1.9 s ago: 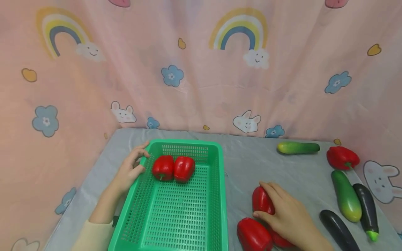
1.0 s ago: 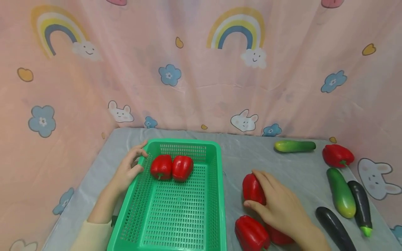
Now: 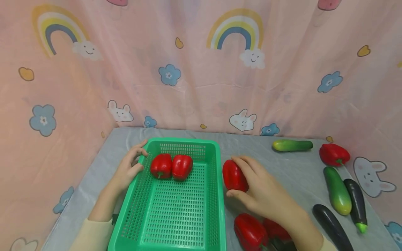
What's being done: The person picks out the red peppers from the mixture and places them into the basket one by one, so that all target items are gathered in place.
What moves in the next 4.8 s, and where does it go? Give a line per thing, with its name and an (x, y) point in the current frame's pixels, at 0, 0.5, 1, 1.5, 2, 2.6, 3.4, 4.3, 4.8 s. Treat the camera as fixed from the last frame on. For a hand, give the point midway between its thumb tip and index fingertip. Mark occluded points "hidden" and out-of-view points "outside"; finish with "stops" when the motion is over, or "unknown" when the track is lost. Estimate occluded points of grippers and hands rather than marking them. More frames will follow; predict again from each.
red bell pepper: (235, 176) (227, 171) (212, 171) (200, 168) (186, 164) (172, 162) (159, 164) (154, 177) (155, 182)
right hand: (234, 175) (226, 170) (212, 170) (201, 169) (190, 165) (175, 163) (163, 165) (158, 178) (158, 183)

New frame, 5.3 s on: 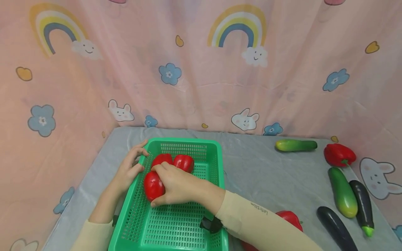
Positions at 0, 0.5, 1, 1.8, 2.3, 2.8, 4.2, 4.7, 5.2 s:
red bell pepper: (155, 187) (154, 190) (155, 192) (157, 193) stops
right hand: (158, 187) (156, 191) (158, 194) (161, 193) (161, 193) (163, 193) (157, 186) (155, 183) (161, 178)

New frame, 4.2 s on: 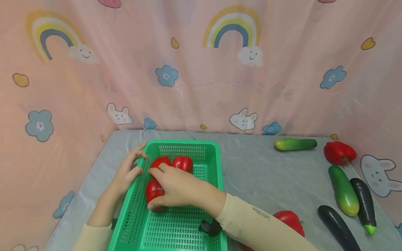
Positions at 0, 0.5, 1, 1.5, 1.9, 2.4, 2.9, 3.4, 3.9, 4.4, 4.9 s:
right hand: (155, 188) (152, 185) (158, 179) (169, 175) (180, 174) (194, 174) (208, 179) (221, 183) (236, 190) (245, 202) (247, 219)

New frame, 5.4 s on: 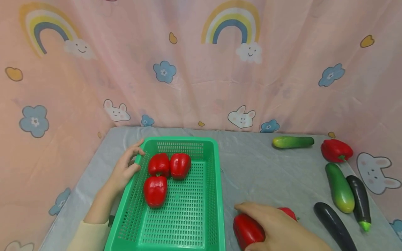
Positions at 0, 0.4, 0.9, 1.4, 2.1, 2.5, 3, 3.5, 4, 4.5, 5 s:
red bell pepper: (250, 231) (250, 231) (250, 231) (249, 227) (248, 213) (247, 207) (242, 202) (235, 193) (222, 185) (209, 180) (194, 184)
right hand: (245, 228) (245, 232) (244, 233) (244, 227) (243, 209) (242, 203) (240, 198) (234, 191) (223, 182) (210, 178) (194, 182)

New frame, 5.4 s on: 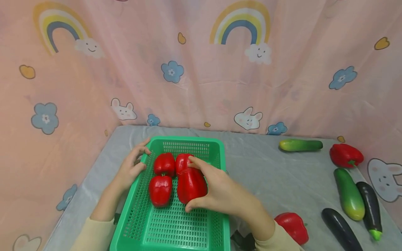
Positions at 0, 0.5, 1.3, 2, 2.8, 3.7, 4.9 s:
red bell pepper: (192, 187) (187, 188) (183, 191) stops
right hand: (191, 180) (185, 183) (182, 186) (183, 189) (185, 189) (185, 188) (192, 181)

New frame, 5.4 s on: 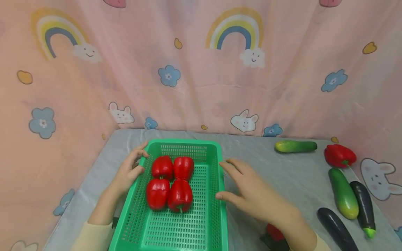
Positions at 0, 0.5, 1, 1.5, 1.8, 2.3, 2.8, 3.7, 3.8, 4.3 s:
red bell pepper: (340, 156) (340, 156) (340, 156) (340, 156) (340, 156) (340, 156) (340, 156) (327, 156) stops
right hand: (222, 178) (253, 167) (278, 162) (300, 156) (309, 152) (326, 148) (333, 148) (333, 152) stops

